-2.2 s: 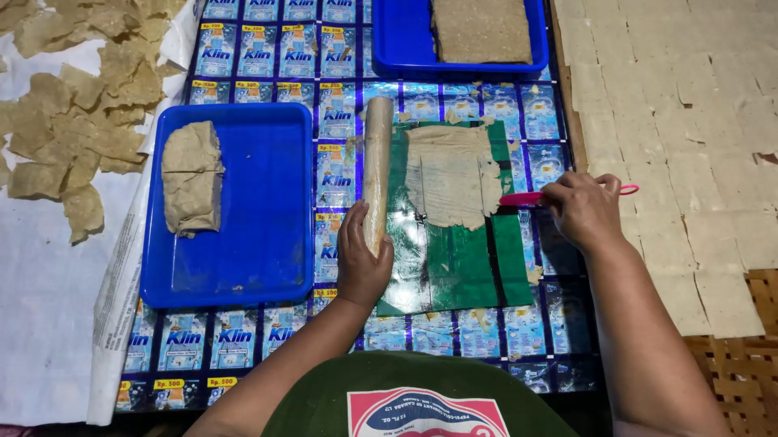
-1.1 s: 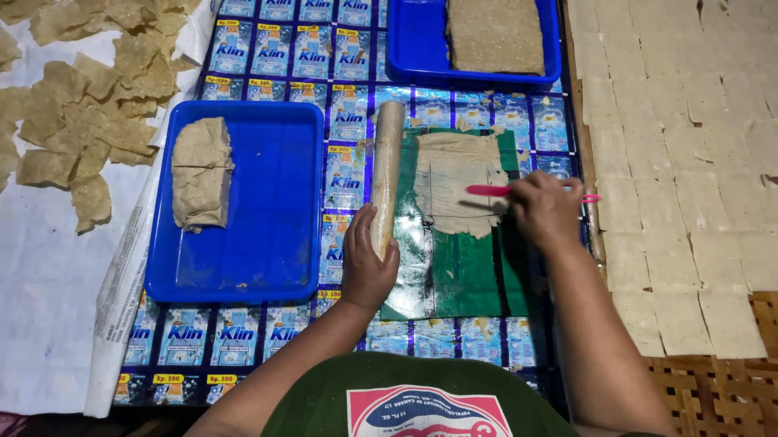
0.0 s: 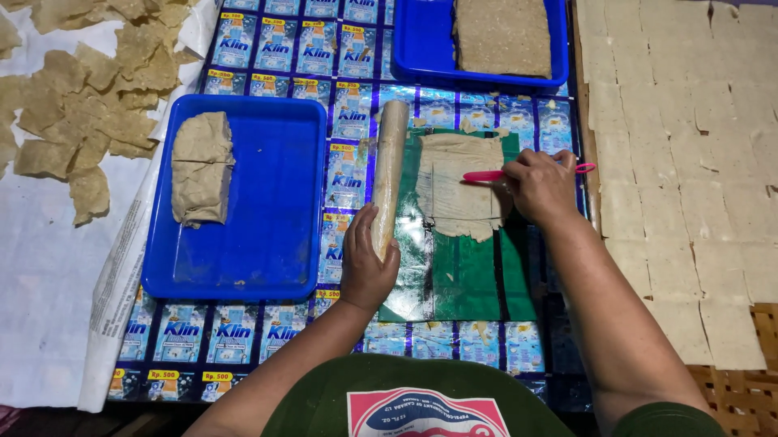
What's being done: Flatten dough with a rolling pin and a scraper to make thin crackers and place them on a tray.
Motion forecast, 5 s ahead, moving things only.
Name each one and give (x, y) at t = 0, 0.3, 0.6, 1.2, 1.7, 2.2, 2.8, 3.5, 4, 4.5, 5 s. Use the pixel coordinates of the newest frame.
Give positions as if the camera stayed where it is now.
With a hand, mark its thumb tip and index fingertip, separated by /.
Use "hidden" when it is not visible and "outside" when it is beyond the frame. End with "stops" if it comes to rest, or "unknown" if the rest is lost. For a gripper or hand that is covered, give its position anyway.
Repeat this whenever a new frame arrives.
pink plastic scraper: (500, 175) (460, 174) (516, 177) (523, 207) (544, 213) (492, 263) (467, 278) (466, 260) (481, 279) (528, 241) (527, 214)
plastic-wrapped rolling pin: (389, 177) (388, 179) (385, 180) (388, 184) (389, 187) (389, 188) (383, 198) stops
left hand: (392, 242)/(378, 210) (390, 243)/(378, 211) (388, 244)/(376, 212) (391, 245)/(377, 215) (391, 247)/(377, 217) (392, 247)/(378, 217) (428, 266)/(436, 248) (424, 248)/(428, 216) (466, 276)/(456, 237) (459, 239)/(456, 204) (469, 207)/(470, 199)
right hand: (507, 184)/(510, 179) (466, 184)/(470, 176) (528, 196)/(519, 181) (539, 216)/(525, 203) (552, 222)/(549, 233) (494, 276)/(495, 278) (487, 299)/(460, 271) (487, 294)/(473, 261) (487, 286)/(490, 303) (543, 257)/(523, 243) (543, 231)/(520, 217)

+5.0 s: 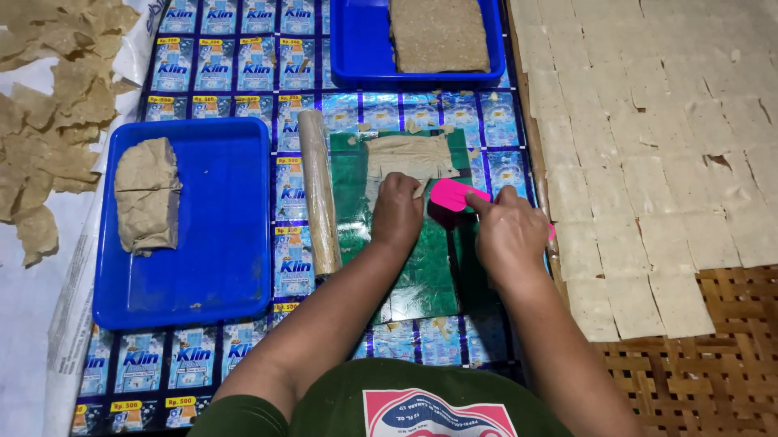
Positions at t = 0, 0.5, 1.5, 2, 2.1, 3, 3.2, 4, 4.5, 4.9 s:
pink plastic scraper: (469, 198) (483, 238) (466, 233) (480, 235) (480, 235) (480, 235) (479, 234) (471, 234) (453, 225) (443, 240)
thin square dough piece: (416, 186) (399, 193) (585, 293) (708, 259) (726, 237) (734, 285) (734, 286) (689, 293) stops
left hand: (417, 197)/(417, 189) (390, 177)/(390, 175) (524, 270)/(517, 260) (525, 280)/(528, 267) (525, 280)/(528, 267) (526, 280)/(530, 265) (525, 279)/(529, 265) (490, 249)/(505, 251) (404, 257)/(406, 250) (335, 256)/(334, 240)
right hand: (485, 212)/(464, 202) (460, 219)/(450, 202) (622, 302)/(616, 284) (765, 275)/(755, 254) outside outside outside (698, 296)/(694, 292) (466, 254)/(458, 232) (468, 252)/(447, 240)

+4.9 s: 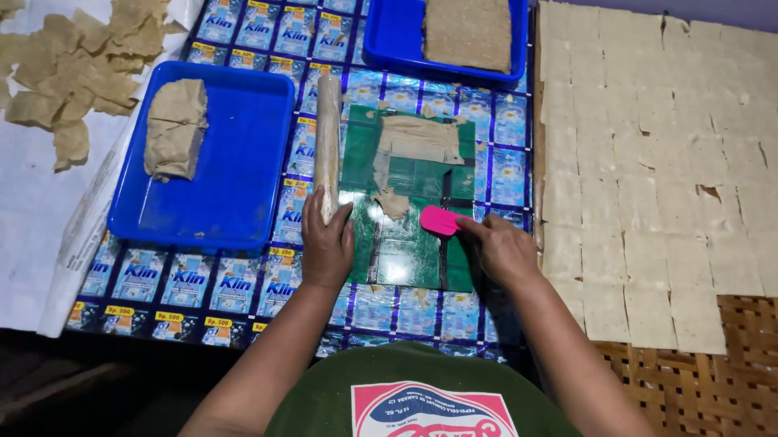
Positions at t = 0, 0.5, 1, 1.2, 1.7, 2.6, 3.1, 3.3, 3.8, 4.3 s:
pink plastic scraper: (456, 226) (411, 211) (448, 174) (482, 178) (447, 145) (395, 138) (386, 162) (397, 158) (406, 155) (486, 137)
left hand: (350, 222)/(352, 206) (363, 225)/(354, 205) stops
right hand: (478, 241)/(459, 226) (430, 223)/(414, 210) (456, 182)/(454, 181) (485, 191)/(483, 190) (441, 175)/(450, 154) (398, 155)/(405, 156) (395, 194)/(397, 183) (412, 189)/(410, 174) (411, 167)/(418, 170) (494, 143)/(493, 144)

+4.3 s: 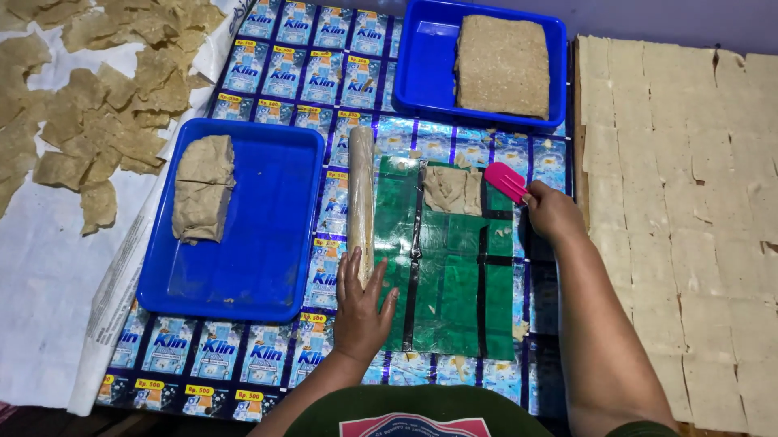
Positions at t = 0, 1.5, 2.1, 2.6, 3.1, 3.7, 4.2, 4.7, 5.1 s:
pink plastic scraper: (520, 193) (449, 215) (466, 251) (451, 306) stops
plastic-wrapped rolling pin: (360, 205) (360, 205) (367, 189) (437, 213) (447, 205) (452, 215) (443, 232) (436, 255) (432, 244)
flattened dough sheet: (453, 191) (452, 197) (447, 240) stops
left hand: (395, 289)/(386, 262) (392, 283)/(383, 255) (371, 251)/(345, 217) (406, 241)/(415, 202) (416, 183)/(403, 189) (412, 192)/(409, 167) (405, 228)/(402, 201) (393, 269)/(392, 237) (404, 235)/(390, 205)
right hand: (528, 197)/(527, 196) (463, 234)/(444, 207) (478, 280)/(462, 245) (496, 191)/(504, 194) (493, 182)/(498, 192) (499, 189)/(500, 166) (481, 225)/(494, 194) (475, 272)/(489, 237) (466, 239)/(490, 211)

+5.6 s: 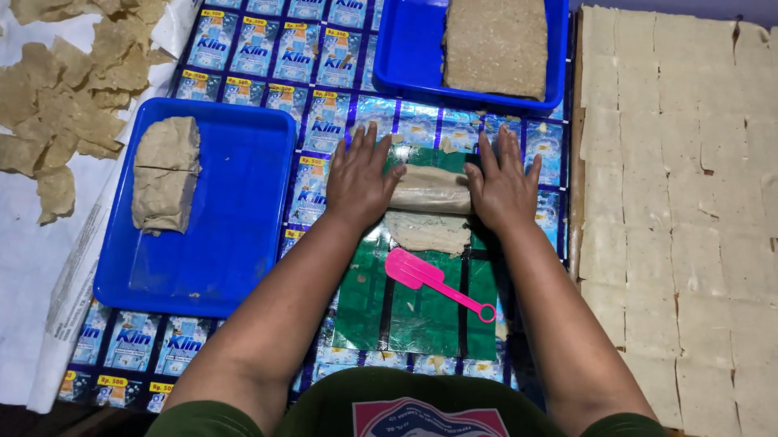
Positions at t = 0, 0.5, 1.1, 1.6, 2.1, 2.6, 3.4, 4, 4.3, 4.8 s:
plastic-wrapped rolling pin: (432, 198) (431, 228) (432, 223) (429, 244) (435, 200) (430, 228) (431, 246) (439, 210) (433, 237) (436, 214)
left hand: (404, 165)/(389, 140) (396, 239)/(398, 202) (402, 190)/(394, 171) (398, 252)/(387, 215) (402, 146)/(385, 118) (399, 237)/(387, 201) (399, 239)/(390, 205) (402, 161)/(392, 133) (399, 228)/(394, 193) (407, 180)/(397, 151)
right hand: (468, 164)/(482, 136) (470, 250)/(467, 213) (467, 204)/(474, 176) (454, 263)/(481, 223) (472, 149)/(492, 120) (458, 242)/(475, 197) (463, 252)/(483, 214) (477, 167)/(484, 139) (468, 236)/(482, 199) (469, 191)/(483, 159)

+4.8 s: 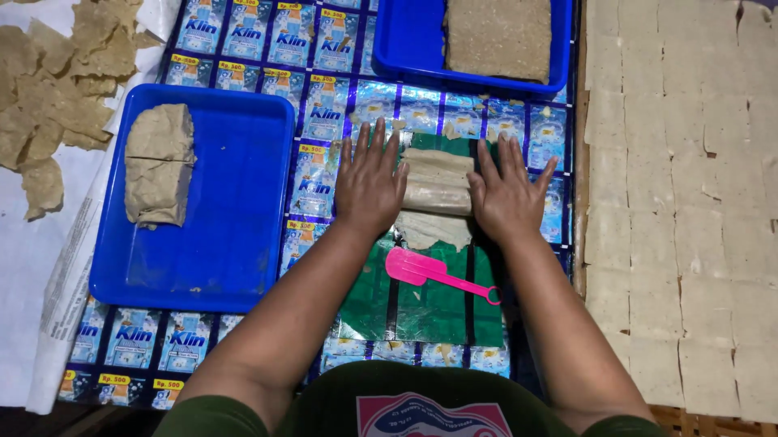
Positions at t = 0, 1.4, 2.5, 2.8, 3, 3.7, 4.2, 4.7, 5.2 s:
pink plastic scraper: (439, 276) (468, 269) (465, 197) (410, 251) (407, 253) (407, 191) (491, 204) (487, 225) (433, 223)
plastic-wrapped rolling pin: (436, 198) (358, 164) stops
left hand: (407, 163)/(396, 134) (362, 226)/(344, 198) stops
right hand: (469, 174)/(483, 142) (463, 270)/(473, 273) (465, 201)/(476, 203) (413, 254)/(423, 249) (409, 257)/(419, 251) (413, 199)/(423, 194) (504, 214)/(500, 202) (496, 225)/(493, 221) (442, 225)/(440, 220)

